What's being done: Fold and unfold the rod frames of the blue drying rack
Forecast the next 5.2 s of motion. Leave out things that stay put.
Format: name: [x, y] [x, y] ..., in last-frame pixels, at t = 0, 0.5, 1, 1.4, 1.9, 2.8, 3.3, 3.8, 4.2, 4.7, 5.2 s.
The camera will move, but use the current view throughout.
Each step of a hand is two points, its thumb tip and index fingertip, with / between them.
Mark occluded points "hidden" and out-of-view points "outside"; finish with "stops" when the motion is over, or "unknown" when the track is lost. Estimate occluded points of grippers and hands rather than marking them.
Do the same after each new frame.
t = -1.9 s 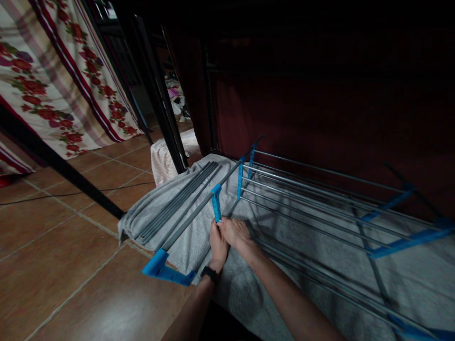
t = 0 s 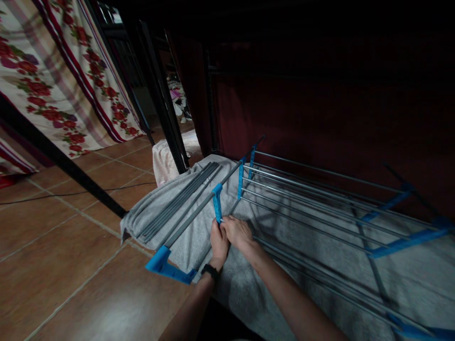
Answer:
grey metal rod: [306, 265] [306, 265] [307, 267] [306, 266] [307, 265] [306, 266] [305, 266] [305, 267] [297, 260] [286, 253] [287, 253]
right hand: [224, 223]/[222, 226] [224, 224]/[222, 226] [224, 224]/[222, 227] [223, 224]/[222, 226] [227, 225]/[228, 227] [239, 232]/[240, 231] [240, 232]/[241, 233] [240, 233]/[241, 234] [239, 233]/[241, 232] [277, 252]/[279, 252] [278, 250]/[279, 249]

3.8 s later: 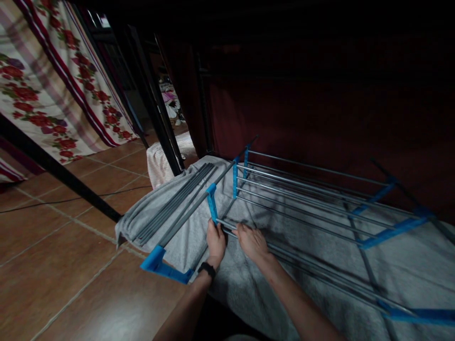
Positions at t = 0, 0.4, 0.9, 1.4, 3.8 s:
grey metal rod: [299, 260] [291, 254] [282, 248] [282, 248] [296, 257]
right hand: [235, 232]/[237, 232] [234, 231]/[236, 231] [272, 248]/[274, 248] [273, 246]/[273, 245] [276, 249]/[278, 253]

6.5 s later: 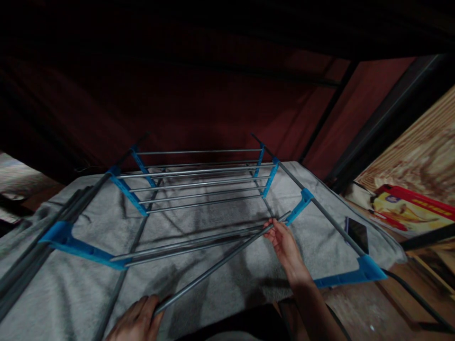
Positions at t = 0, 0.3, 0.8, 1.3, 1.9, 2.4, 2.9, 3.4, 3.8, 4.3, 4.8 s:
grey metal rod: [213, 268] [210, 264] [197, 254] [196, 248] [196, 244] [195, 243] [193, 242] [209, 240] [216, 235] [219, 232] [220, 232]
right hand: [274, 221]/[272, 222] [277, 219]/[276, 221] [277, 216]/[275, 218] [278, 216]/[273, 220] [294, 220]/[301, 206] [294, 221]/[302, 207] [294, 221]/[301, 208] [269, 237]/[276, 220] [228, 237]/[221, 228] stops

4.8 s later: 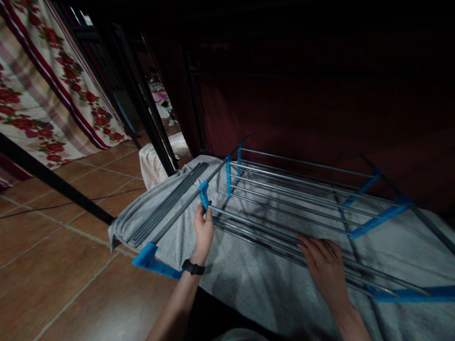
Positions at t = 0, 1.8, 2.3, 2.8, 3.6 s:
grey metal rod: [296, 242] [279, 231] [278, 236] [283, 234] [292, 238]

